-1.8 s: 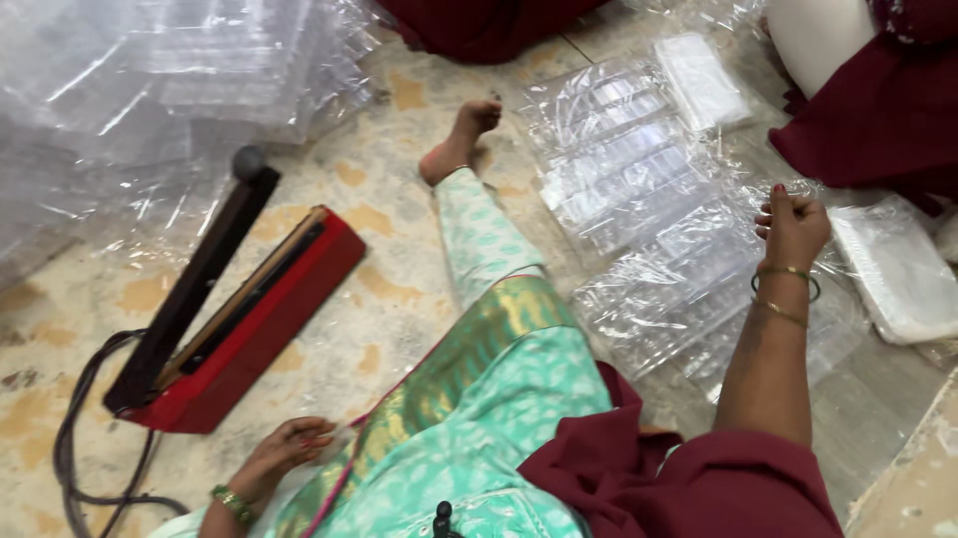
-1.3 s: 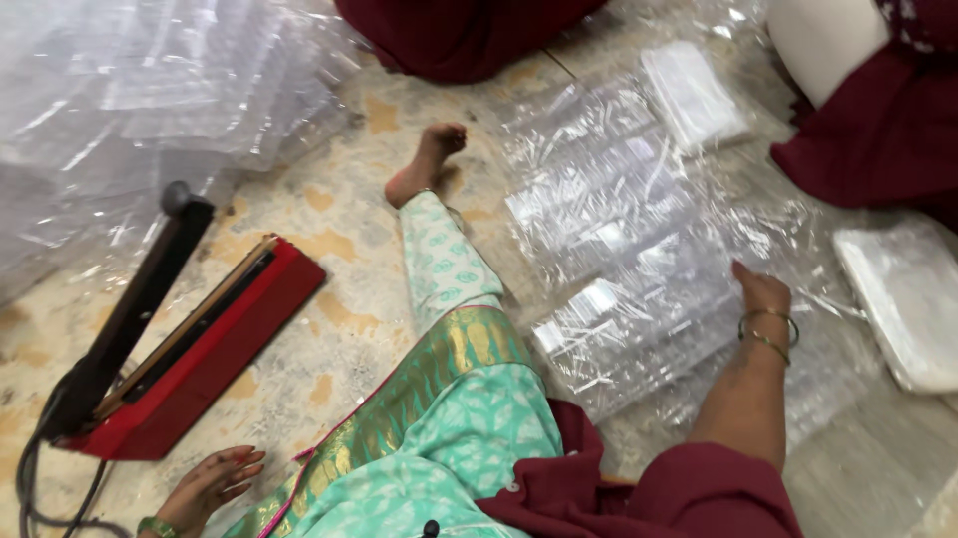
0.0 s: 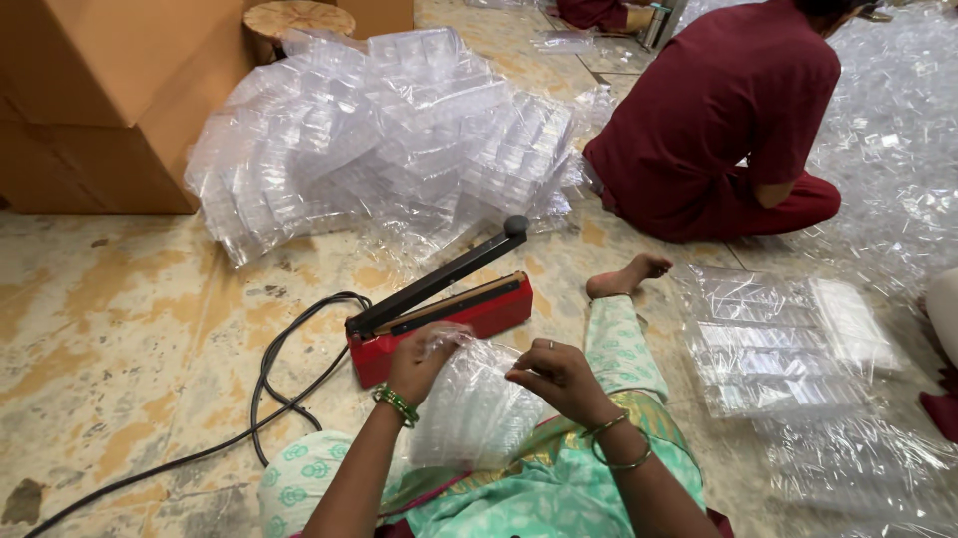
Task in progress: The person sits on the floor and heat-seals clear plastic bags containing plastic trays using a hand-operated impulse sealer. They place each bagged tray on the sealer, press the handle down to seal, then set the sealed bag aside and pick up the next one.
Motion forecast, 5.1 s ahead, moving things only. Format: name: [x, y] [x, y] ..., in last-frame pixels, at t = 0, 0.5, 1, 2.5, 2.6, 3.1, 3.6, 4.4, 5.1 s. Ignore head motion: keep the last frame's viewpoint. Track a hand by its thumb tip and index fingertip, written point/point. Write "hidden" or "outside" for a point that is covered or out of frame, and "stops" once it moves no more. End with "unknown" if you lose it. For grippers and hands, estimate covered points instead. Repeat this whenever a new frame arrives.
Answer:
clear bag of plastic trays: [472, 403] [471, 396] [474, 393] hidden hidden [600, 268] [596, 318] [476, 395] [486, 401]
left hand: [458, 340]/[462, 326] [419, 336]/[424, 353] [430, 319]/[444, 324] [594, 143]/[583, 138] [610, 107]/[599, 109] [615, 147]/[601, 159] [546, 227]/[533, 226] [414, 296]/[396, 306] [414, 302]/[407, 306]
right hand: [512, 381]/[517, 371] [891, 230]/[805, 140] unknown

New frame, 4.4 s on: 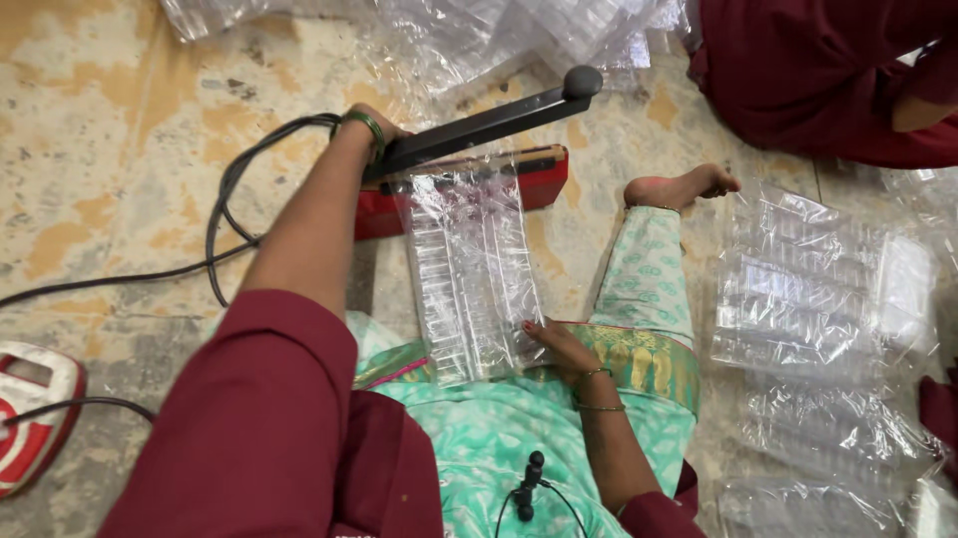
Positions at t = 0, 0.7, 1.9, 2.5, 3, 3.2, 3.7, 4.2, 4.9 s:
red and black impulse sealer: [464, 167] [456, 166] [458, 184] [440, 176] stops
clear bag of plastic trays: [472, 269] [481, 281] [483, 289] [483, 265] [527, 236] [514, 177] outside hidden hidden
left hand: [421, 136]/[397, 142] [421, 143]/[412, 145] [415, 167]/[407, 170] [465, 251]/[414, 242] [482, 266]/[469, 222] [429, 205]/[440, 183] [475, 280]/[497, 248] [469, 318]/[502, 292] [417, 308]/[436, 295]
right hand: [533, 327]/[525, 324] [557, 49]/[578, 82] [553, 102]/[571, 136] [557, 227]/[550, 224] [553, 341]/[560, 296] [569, 276]/[565, 237] outside [525, 44]/[511, 39] [853, 460]/[834, 451]

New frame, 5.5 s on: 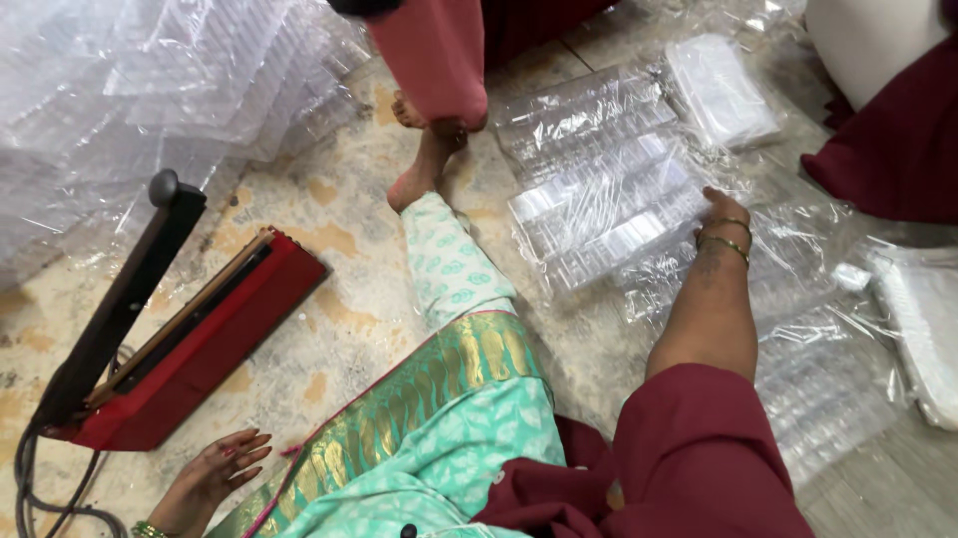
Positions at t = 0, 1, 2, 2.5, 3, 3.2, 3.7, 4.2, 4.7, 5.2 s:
red and black impulse sealer: [180, 336] [180, 336] [180, 336] [180, 336] [180, 336] [180, 336] [180, 336] [180, 336] [237, 308] [228, 307]
clear bag of plastic trays: [611, 214] [345, 214] [297, 361] [394, 272] [349, 354] [324, 366] [325, 368] [307, 379] [318, 384] [318, 384]
left hand: [229, 445]/[260, 428] [246, 325]/[154, 265] [180, 326]/[179, 313] [289, 148]/[276, 148] [205, 284]/[205, 285] [188, 302]/[179, 311] [181, 301]/[174, 312] [177, 305]/[172, 316] [188, 323]/[181, 336] [180, 326]/[169, 343]
right hand: [708, 177]/[709, 190] [376, 22]/[391, 8] [363, 384]/[365, 326] [447, 285]/[448, 271] [409, 336]/[408, 331] [379, 342]/[378, 337] [381, 338]/[391, 336] [220, 104]/[261, 114] [300, 182]/[336, 199] [296, 184]/[336, 195]

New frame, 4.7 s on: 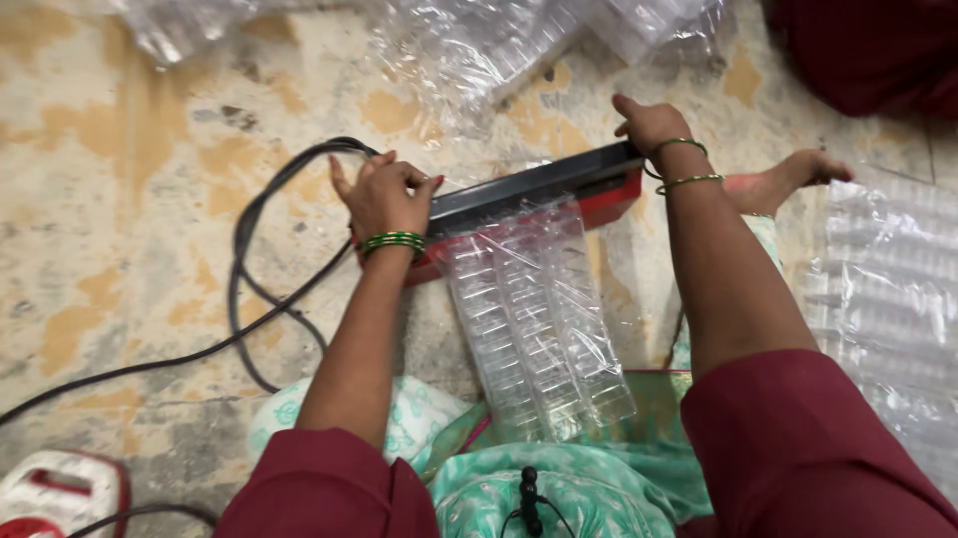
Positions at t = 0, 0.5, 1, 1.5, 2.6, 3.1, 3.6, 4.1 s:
clear bag of plastic trays: [534, 321] [534, 321] [534, 321] [534, 321] [630, 297] outside hidden hidden
left hand: [442, 179]/[426, 187] [436, 178]/[417, 189] [434, 178]/[417, 190] [439, 162]/[418, 173] [573, 378]/[559, 283] [433, 251]/[442, 211] [463, 282]/[476, 243] [446, 280]/[462, 244]
right hand: [613, 96]/[618, 131] [610, 96]/[621, 128] [617, 85]/[626, 125] [653, 57]/[675, 63] [634, 391]/[643, 328] [595, 76]/[578, 73] outside [757, 294]/[758, 268]

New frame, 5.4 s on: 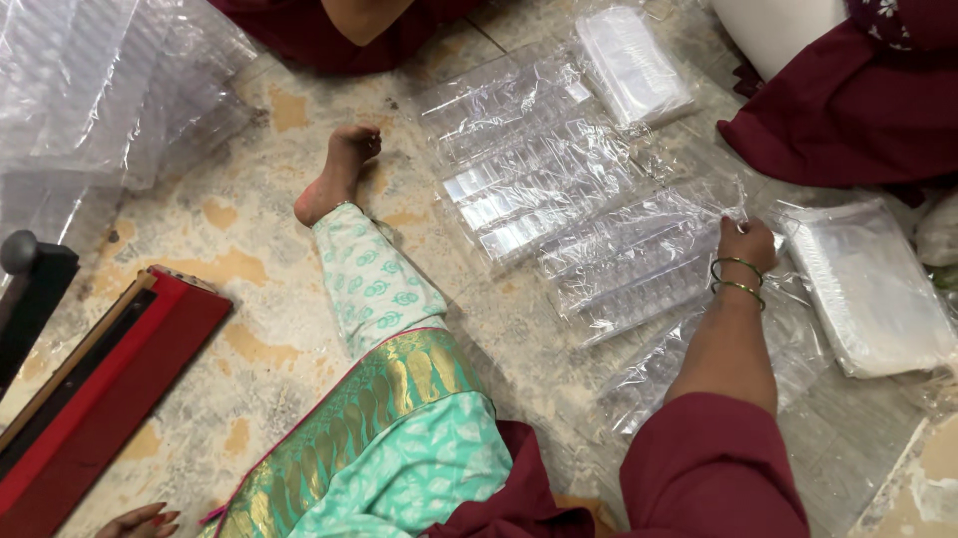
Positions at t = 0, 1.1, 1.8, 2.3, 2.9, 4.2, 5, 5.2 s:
clear bag of plastic trays: [641, 262] [207, 240] outside outside [99, 503] [289, 316] [225, 420] [220, 418]
left hand: [180, 487]/[189, 468] [71, 496]/[52, 456] [90, 453]/[77, 441] outside [83, 438]/[72, 418] [185, 162]/[181, 171] [76, 361]/[67, 378] [73, 352]/[67, 367]
right hand: [723, 214]/[742, 223] [261, 58]/[317, 67] [180, 442]/[169, 414] [155, 397]/[161, 378] [204, 340]/[199, 322] [354, 310]/[360, 281] [303, 376]/[304, 364] [298, 370]/[301, 351]

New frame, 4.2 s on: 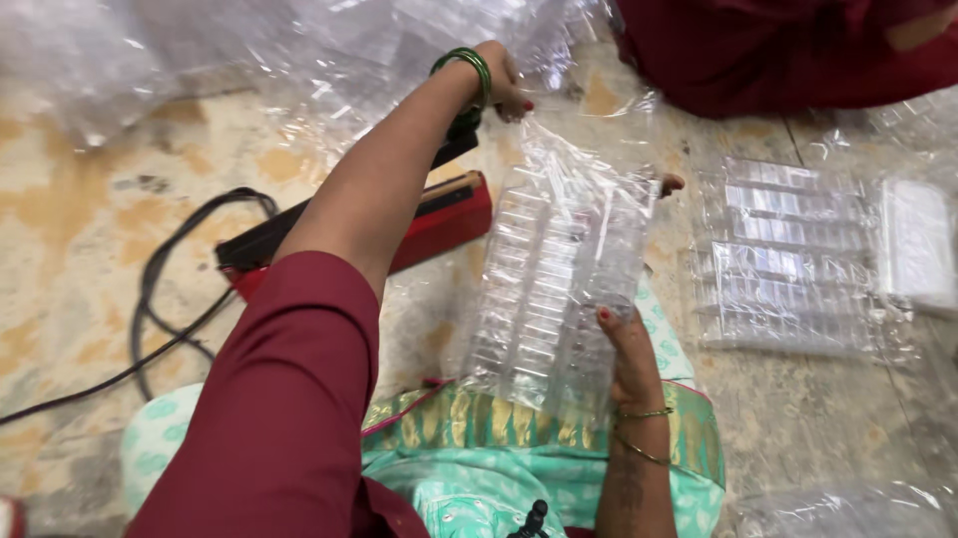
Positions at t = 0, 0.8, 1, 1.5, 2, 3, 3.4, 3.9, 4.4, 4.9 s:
red and black impulse sealer: [419, 221] [419, 221] [419, 221] [419, 221] [419, 221] [342, 217] [308, 206] [250, 203] [99, 325] [99, 325]
clear bag of plastic trays: [557, 284] [428, 321] [431, 318] [437, 307] [425, 315] [422, 324] [422, 324] [422, 324] [413, 305] [445, 293]
left hand: [534, 108]/[520, 111] [335, 197]/[313, 204] [341, 191]/[324, 197] [344, 182]/[331, 186] [355, 189]/[343, 196] [351, 212]/[340, 218] [343, 212]/[332, 218] [343, 204]/[334, 207] [380, 241]/[307, 219] [429, 310]/[418, 281]
right hand: [602, 311]/[601, 285] [489, 323]/[481, 309] [494, 317]/[487, 298] [506, 313]/[501, 296] [552, 24]/[554, 21] [492, 127]/[507, 146] [489, 125]/[503, 141] [469, 111]/[498, 127] [479, 335]/[496, 319] [519, 397]/[537, 325]

